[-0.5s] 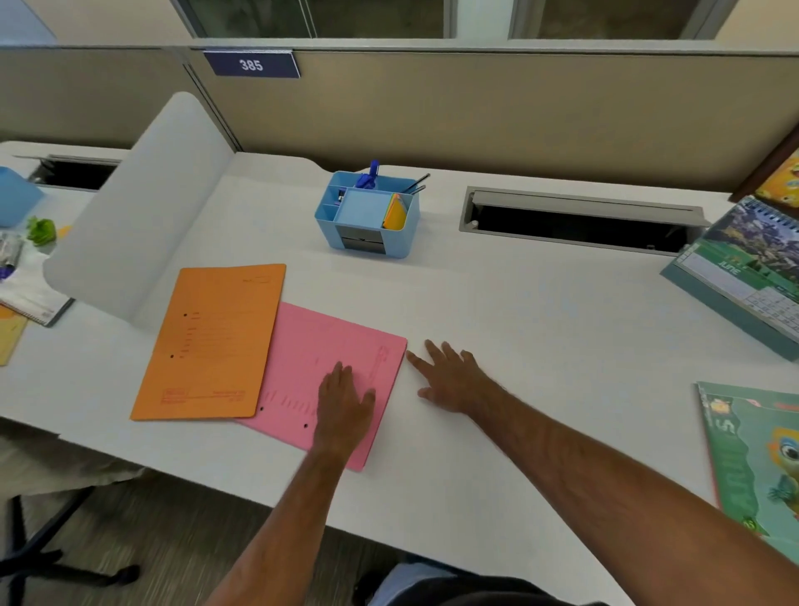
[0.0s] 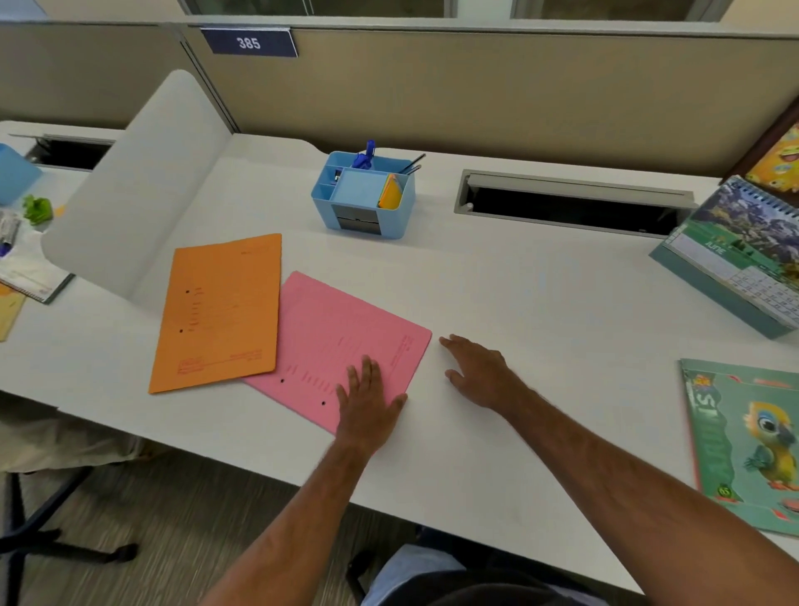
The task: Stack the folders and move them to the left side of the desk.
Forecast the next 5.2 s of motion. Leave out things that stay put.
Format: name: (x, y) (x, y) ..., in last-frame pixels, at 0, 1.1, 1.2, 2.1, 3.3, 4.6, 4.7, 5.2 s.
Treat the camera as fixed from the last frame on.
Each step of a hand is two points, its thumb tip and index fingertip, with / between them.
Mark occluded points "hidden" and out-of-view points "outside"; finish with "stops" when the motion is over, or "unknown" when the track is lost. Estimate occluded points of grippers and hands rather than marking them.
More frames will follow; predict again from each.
pink folder: (340, 350) (475, 385) (476, 389) (524, 338) (457, 342) (504, 332) (515, 332) (526, 308)
orange folder: (221, 311) (221, 311) (221, 311) (221, 311) (223, 301) (385, 332) (398, 331) (497, 337)
left hand: (402, 392)/(368, 357) (434, 385)/(404, 367) (435, 372)/(408, 370) (455, 355)/(461, 334) (230, 355)/(172, 358) (343, 387)/(334, 349) (358, 385)/(346, 344) (433, 358)/(430, 321)
right hand: (450, 368)/(446, 334) (523, 434)/(528, 391) (523, 435)/(529, 390) (563, 368)/(572, 351) (484, 358)/(496, 342) (490, 342)/(487, 330) (496, 342)/(492, 327) (568, 336)/(569, 311)

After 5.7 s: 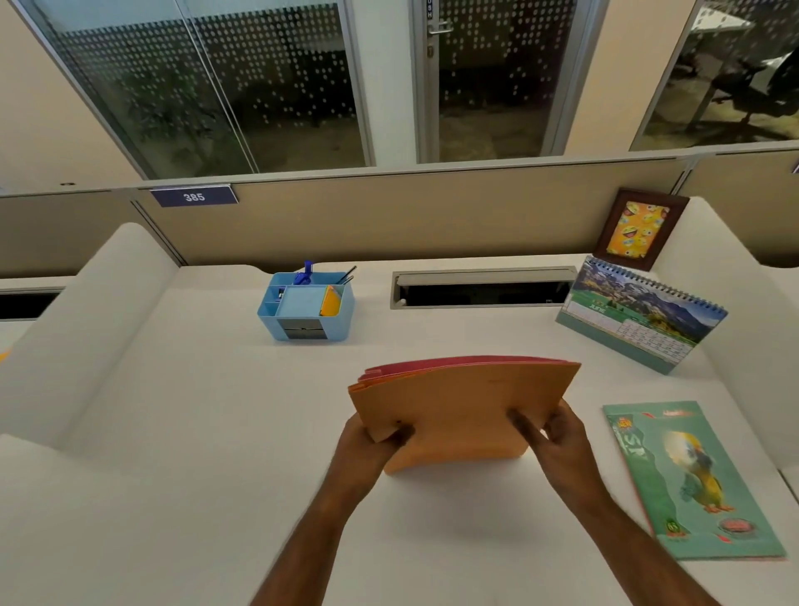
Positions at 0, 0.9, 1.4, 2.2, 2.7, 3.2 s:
pink folder: (456, 361) (393, 361) hidden hidden hidden hidden
orange folder: (459, 410) (458, 409) (386, 414) (223, 418) (193, 410) (190, 418)
left hand: (411, 424)/(411, 405) (411, 445)/(416, 438) (358, 439)/(341, 410) (198, 440)/(179, 414) (157, 439)/(143, 414) (149, 457)/(129, 434)
right hand: (512, 412)/(520, 393) (504, 427)/(514, 402) (457, 437)/(460, 421) (287, 447)/(293, 429) (236, 453)/(236, 438) (232, 461)/(249, 425)

